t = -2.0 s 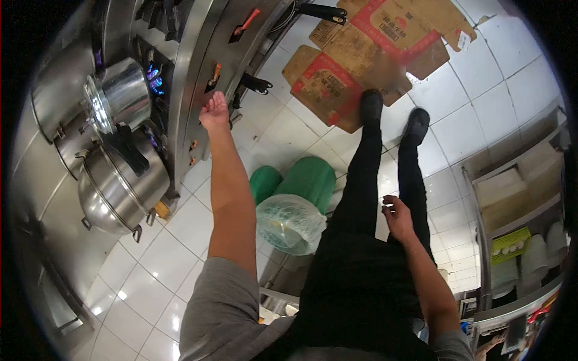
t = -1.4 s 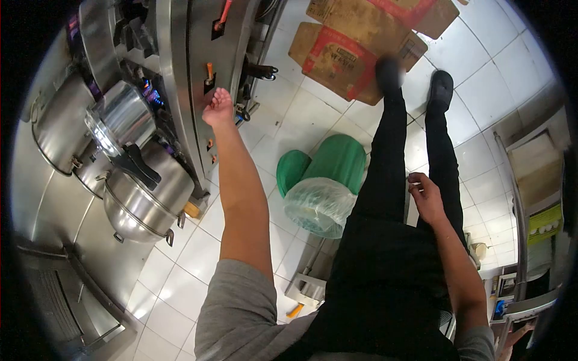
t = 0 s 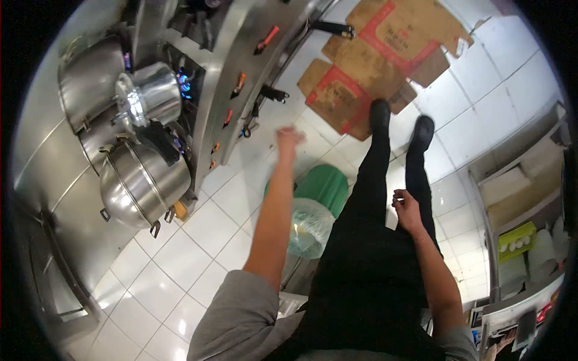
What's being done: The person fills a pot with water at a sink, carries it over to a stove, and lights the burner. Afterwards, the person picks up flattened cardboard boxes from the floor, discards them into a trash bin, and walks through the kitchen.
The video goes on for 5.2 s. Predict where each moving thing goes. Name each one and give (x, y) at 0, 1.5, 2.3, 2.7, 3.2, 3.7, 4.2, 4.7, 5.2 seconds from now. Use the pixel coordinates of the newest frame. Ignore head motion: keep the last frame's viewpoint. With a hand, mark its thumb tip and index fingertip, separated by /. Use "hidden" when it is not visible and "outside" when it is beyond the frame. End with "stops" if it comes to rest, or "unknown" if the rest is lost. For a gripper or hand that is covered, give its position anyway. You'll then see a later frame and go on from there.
left hand: (303, 137)/(299, 135) (151, 157)/(168, 147) (169, 149)/(173, 152) (170, 145)/(175, 147) (317, 182)/(316, 186) (403, 154)/(397, 158) (508, 287)/(504, 270) unknown
right hand: (396, 201)/(396, 193) (483, 227)/(483, 218) (473, 249)/(476, 240) (472, 248)/(474, 237) (472, 251)/(473, 242) (478, 258)/(476, 256) (410, 268)/(408, 266) (407, 298)/(407, 294) (400, 341)/(401, 339)

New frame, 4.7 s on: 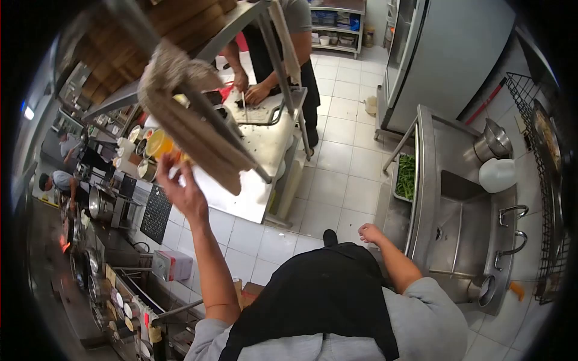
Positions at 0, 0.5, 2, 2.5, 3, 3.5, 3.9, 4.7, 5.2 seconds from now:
left hand: (185, 164)/(166, 156) (356, 178)/(353, 174) (353, 101)/(346, 104) (346, 101)/(341, 108) (347, 130)/(348, 139) (356, 191)/(362, 196) (337, 228)/(341, 230) (340, 293)/(344, 290) (305, 322)/(309, 319)
right hand: (359, 231)/(359, 232) (399, 172)/(400, 169) (387, 70)/(386, 70) (375, 83)/(376, 86) (351, 85)/(353, 86) (323, 157)/(322, 160) (296, 197)/(295, 200) (245, 243)/(243, 239) (250, 233)/(247, 229)

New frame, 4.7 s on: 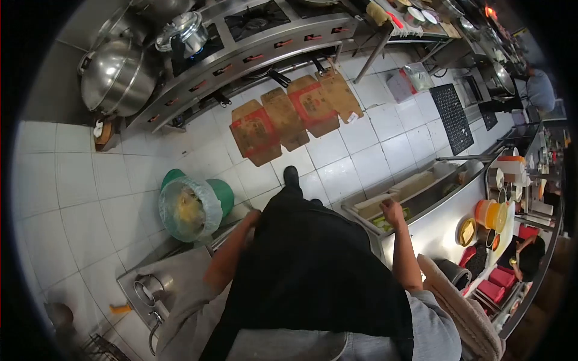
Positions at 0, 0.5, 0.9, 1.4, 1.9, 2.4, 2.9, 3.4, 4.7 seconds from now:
left hand: (263, 215)/(262, 217) (270, 164)/(267, 168) (264, 172)/(258, 177) (312, 155)/(308, 160) (337, 182)/(333, 189) (357, 149)/(358, 155) (363, 237)/(362, 246) (375, 231)/(371, 242) (373, 226)/(366, 233)
right hand: (382, 204)/(385, 203) (383, 214)/(387, 214) (379, 194)/(377, 194) (397, 106)/(396, 109) (357, 96)/(356, 98) (371, 76)/(371, 79) (358, 76)/(358, 78) (337, 83)/(338, 84) (355, 88)/(356, 91)

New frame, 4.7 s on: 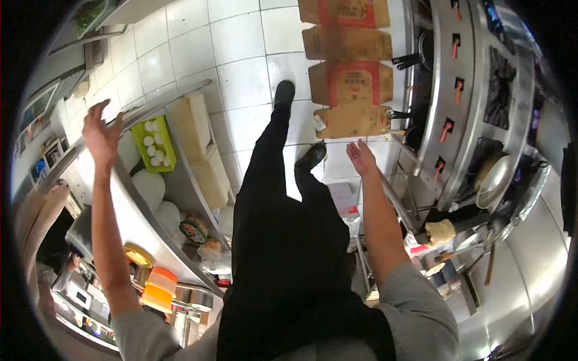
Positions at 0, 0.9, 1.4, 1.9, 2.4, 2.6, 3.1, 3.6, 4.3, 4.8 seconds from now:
flattened cardboard box with red print: (349, 61) (346, 70) (349, 70) (325, 105) (316, 120) (309, 86) (305, 75) (315, 76) (348, 143) (348, 20)
left hand: (117, 113)/(109, 101) (99, 116)/(94, 114) (114, 110)/(109, 109) (250, 151)/(248, 122) (277, 125)/(281, 115) (273, 91)/(275, 87) (262, 113)/(255, 105) (278, 104)/(269, 96) (301, 99)/(295, 89) (287, 107)/(293, 102)
right hand: (361, 143)/(356, 142) (341, 136)/(337, 136) (330, 144)/(327, 140) (312, 175)/(306, 170) (338, 154)/(328, 157) (324, 91)/(317, 96) (303, 38)/(295, 40) (315, 81)/(304, 81) (367, 242)/(349, 227) (447, 149)/outside

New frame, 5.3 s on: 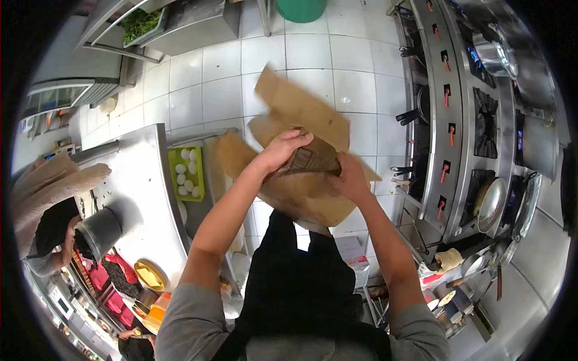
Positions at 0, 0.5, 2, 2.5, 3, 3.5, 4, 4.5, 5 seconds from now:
flattened cardboard box with red print: (303, 158) (301, 159) outside outside outside outside outside outside outside
left hand: (311, 136)/(315, 140) (265, 150)/(257, 96) unknown
right hand: (328, 178)/(333, 155) (379, 169)/(387, 159) outside outside outside outside outside outside outside

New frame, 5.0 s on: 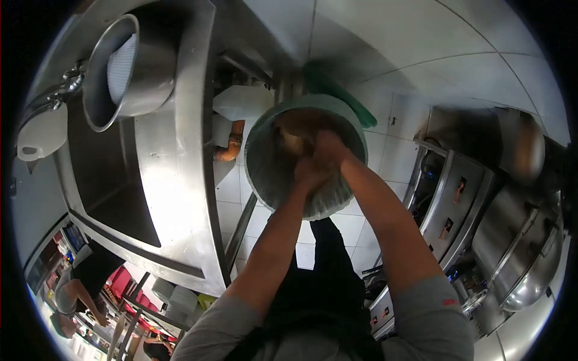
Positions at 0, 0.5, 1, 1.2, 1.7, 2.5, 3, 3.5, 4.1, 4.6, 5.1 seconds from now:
flattened cardboard box with red print: (303, 137) (305, 135) (304, 140) (306, 139) (303, 136) (284, 205) hidden hidden hidden hidden hidden
left hand: (334, 169)/(318, 163) (329, 153)/(323, 140) (305, 150)/(292, 133) (301, 135)/(295, 124) (294, 127)/(289, 125) (240, 297)/(239, 293) (216, 311)/(218, 308) (169, 290)/(172, 289) (164, 277)/(169, 277) (114, 261)/(119, 260) (108, 262)/(112, 262)
right hand: (315, 151)/(316, 140) (316, 131)/(319, 130) (306, 148)/(310, 133) (304, 138)/(308, 128) (298, 122)/(300, 117) (346, 273)/(349, 261) (212, 319)/(209, 310) (129, 285)/(126, 274) (102, 265)/(102, 260) (82, 237)/(82, 233) (93, 286)/(95, 284)

